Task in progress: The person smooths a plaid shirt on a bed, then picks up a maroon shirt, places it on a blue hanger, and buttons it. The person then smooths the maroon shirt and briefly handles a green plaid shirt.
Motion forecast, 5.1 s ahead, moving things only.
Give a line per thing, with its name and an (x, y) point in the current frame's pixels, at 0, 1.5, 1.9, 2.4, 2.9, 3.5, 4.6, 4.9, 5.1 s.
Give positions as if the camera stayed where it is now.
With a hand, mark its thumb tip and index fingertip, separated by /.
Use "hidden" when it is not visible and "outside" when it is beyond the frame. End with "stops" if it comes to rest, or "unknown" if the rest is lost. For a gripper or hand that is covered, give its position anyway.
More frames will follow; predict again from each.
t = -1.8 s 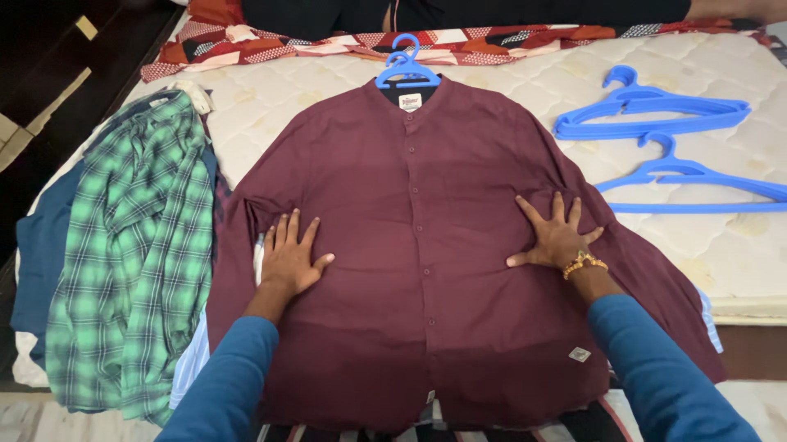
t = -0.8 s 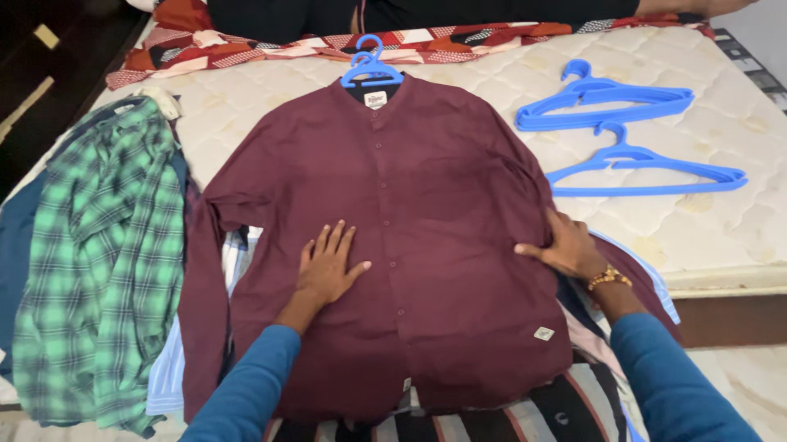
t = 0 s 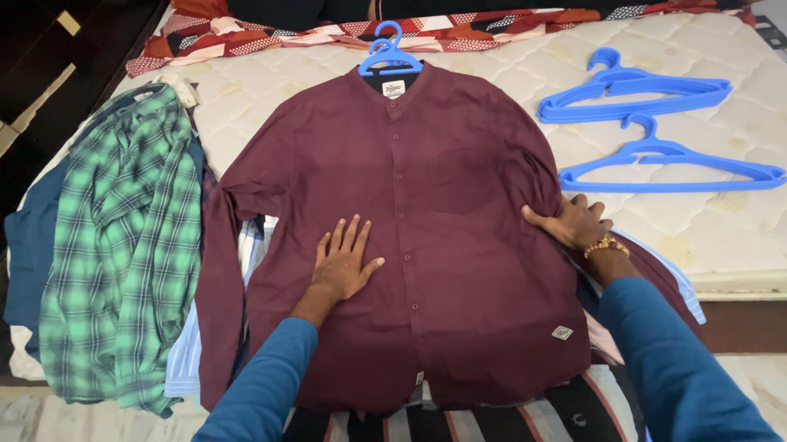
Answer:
green plaid shirt: (125, 246) (125, 246) (125, 246) (125, 246) (125, 246) (133, 235) (183, 235) (189, 231) (177, 237)
left hand: (382, 260)/(366, 222) (307, 259)/(299, 229) (291, 258)/(285, 221) (237, 262)/(222, 222) (174, 278)/(145, 247) (123, 248)/(86, 239) (190, 212)/(139, 208) (181, 219)/(161, 214) (165, 228)/(156, 222)
right hand: (521, 215)/(553, 191) (466, 253)/(470, 216) (376, 235)/(377, 192) (300, 231)/(297, 190) (258, 275)/(248, 229) (271, 289)/(265, 241) (254, 195)/(260, 193) (258, 196)/(264, 195) (256, 205)/(262, 204)

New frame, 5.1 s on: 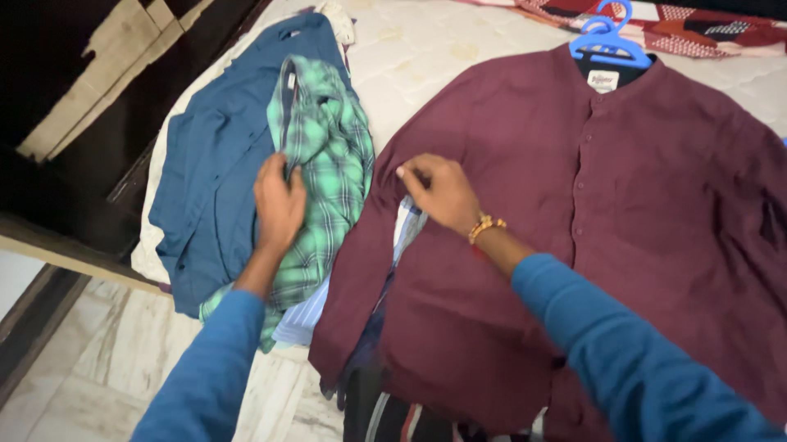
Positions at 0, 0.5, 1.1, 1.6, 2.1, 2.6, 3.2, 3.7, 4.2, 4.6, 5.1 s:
green plaid shirt: (322, 190) (309, 222) (256, 247) (201, 250) (119, 287) (392, 291) outside (554, 368) (537, 395) (537, 401) (533, 396)
left hand: (294, 171)/(286, 162) (297, 234)/(297, 201) (226, 251)/(178, 158) (78, 223)/(58, 192) (37, 217)/(81, 194) (252, 100)/(290, 111) (766, 6)/(784, 29) (438, 161)/(417, 149) (416, 210)/(431, 196) (443, 247)/(446, 222) (460, 278)/(462, 259)
right hand: (400, 171)/(403, 170) (366, 206)/(370, 132) (321, 192)/(317, 164) (314, 178)/(321, 153) (208, 175)/(181, 181) outside outside (672, 247)/(673, 227) (696, 323)/(705, 315) (640, 283)/(645, 277) (614, 295)/(627, 279)

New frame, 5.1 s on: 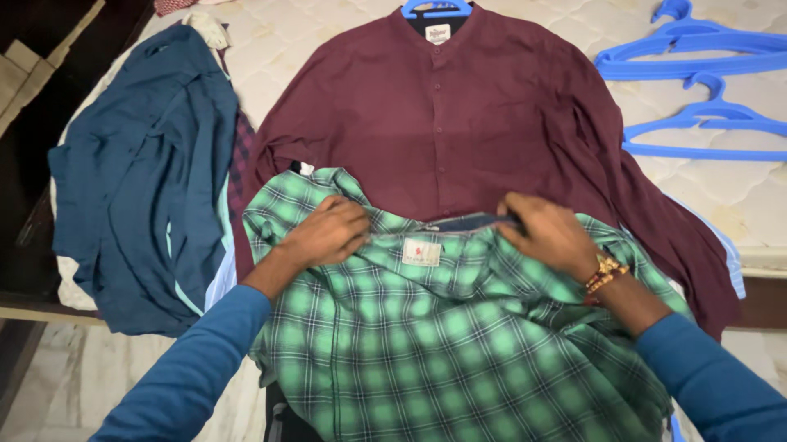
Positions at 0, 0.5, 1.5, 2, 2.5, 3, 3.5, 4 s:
green plaid shirt: (443, 331) (460, 296) (460, 323) (454, 322) (462, 320) (456, 224) (460, 235) (458, 243)
left hand: (369, 243)/(368, 226) (362, 167)/(362, 137) (369, 220)/(368, 189) (355, 216)/(358, 200) (344, 215)/(333, 202) (321, 68)/(316, 66) (355, 165)/(338, 128) (358, 159)/(347, 130)
right hand: (500, 227)/(509, 211) (560, 149)/(580, 139) (538, 209)/(531, 189) (564, 209)/(573, 191) (591, 214)/(617, 199) (576, 32)/(578, 31) (498, 174)/(494, 142) (518, 128)/(534, 108)

